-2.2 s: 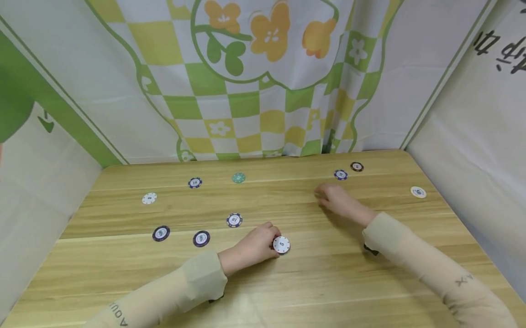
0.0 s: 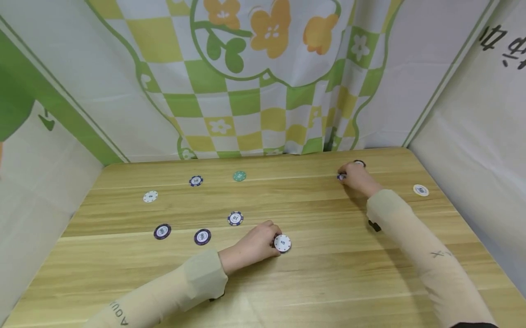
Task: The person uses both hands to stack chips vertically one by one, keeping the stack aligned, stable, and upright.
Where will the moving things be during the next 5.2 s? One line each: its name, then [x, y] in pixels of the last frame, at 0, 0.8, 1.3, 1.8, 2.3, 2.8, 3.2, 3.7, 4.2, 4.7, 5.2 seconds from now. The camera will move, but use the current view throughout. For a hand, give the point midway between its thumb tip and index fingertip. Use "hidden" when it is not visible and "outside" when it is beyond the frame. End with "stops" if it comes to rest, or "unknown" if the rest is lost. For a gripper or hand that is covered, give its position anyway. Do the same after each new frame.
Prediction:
blue 10 poker chip: [342, 176] [345, 186] [342, 192] [336, 198] [327, 205] [319, 210] [313, 214] [304, 223] [295, 232] [290, 236] [286, 240]
right hand: [330, 175] [335, 181] [334, 187] [328, 193] [320, 199] [312, 204] [307, 208] [299, 217] [292, 225] [287, 230] [283, 233]

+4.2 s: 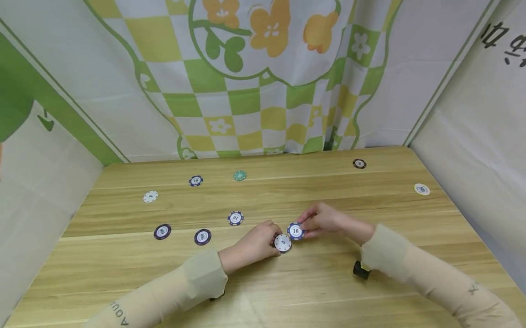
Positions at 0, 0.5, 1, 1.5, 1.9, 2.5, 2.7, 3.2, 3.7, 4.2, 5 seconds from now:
blue 10 poker chip: [296, 231] [290, 236] [286, 240] stops
right hand: [292, 225] [287, 230] [283, 233] [281, 235] [281, 236] [283, 225] [287, 217] [307, 204] [331, 189] [354, 180] [385, 174]

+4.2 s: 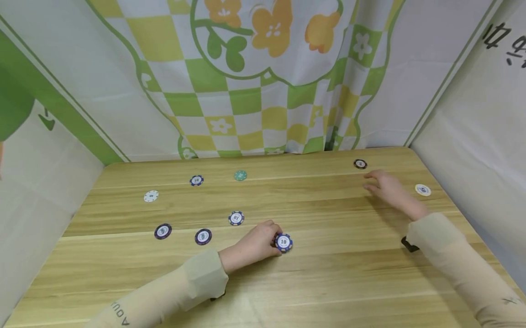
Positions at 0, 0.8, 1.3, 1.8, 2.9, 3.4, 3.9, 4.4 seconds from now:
white and yellow 50 poker chip: [423, 190] hidden hidden [418, 187] [418, 194] [410, 197] [401, 200] [389, 204]
right hand: [355, 181] [386, 174] [401, 179] [406, 184] [405, 189] [399, 196] [389, 198] [379, 199]

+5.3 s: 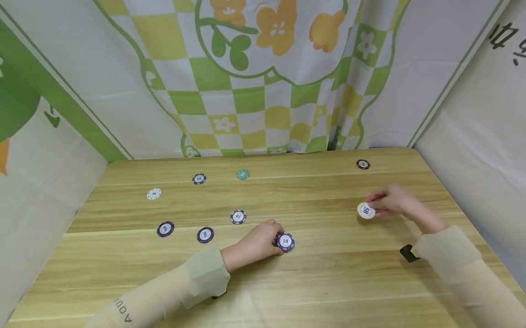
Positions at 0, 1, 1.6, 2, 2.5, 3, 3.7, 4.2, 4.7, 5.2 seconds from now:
white and yellow 50 poker chip: [367, 210] [334, 215] [314, 220] [304, 226] [293, 236] [288, 240] stops
right hand: [358, 203] [328, 208] [311, 214] [300, 220] [290, 230] [285, 233] [284, 236] [286, 229] [298, 211] [315, 195]

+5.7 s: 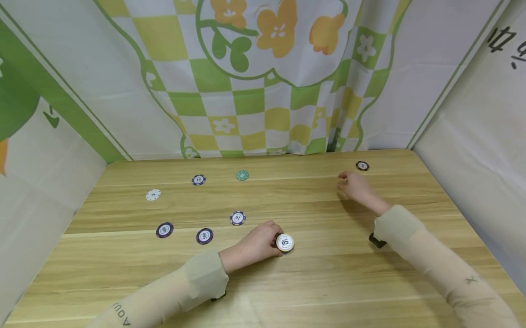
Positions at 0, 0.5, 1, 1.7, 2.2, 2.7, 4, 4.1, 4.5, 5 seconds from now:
black 100 poker chip: [362, 166] [362, 166] [362, 166] [359, 165] [359, 170] [359, 171] [350, 190] [348, 191] [341, 196] [329, 204]
right hand: [329, 179] [339, 167] [346, 161] [348, 166] [350, 169] [348, 173] [343, 184] [341, 185] [334, 190] [323, 198]

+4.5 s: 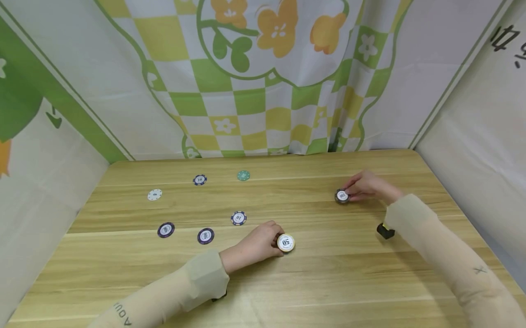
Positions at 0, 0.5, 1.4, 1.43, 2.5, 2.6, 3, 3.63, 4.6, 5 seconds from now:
black 100 poker chip: [342, 196] [330, 204] [312, 215] [311, 216] [292, 233] [290, 235] [288, 239] stops
right hand: [335, 190] [324, 198] [308, 209] [307, 210] [288, 227] [287, 229] [285, 232] [283, 235] [282, 239] [281, 245]

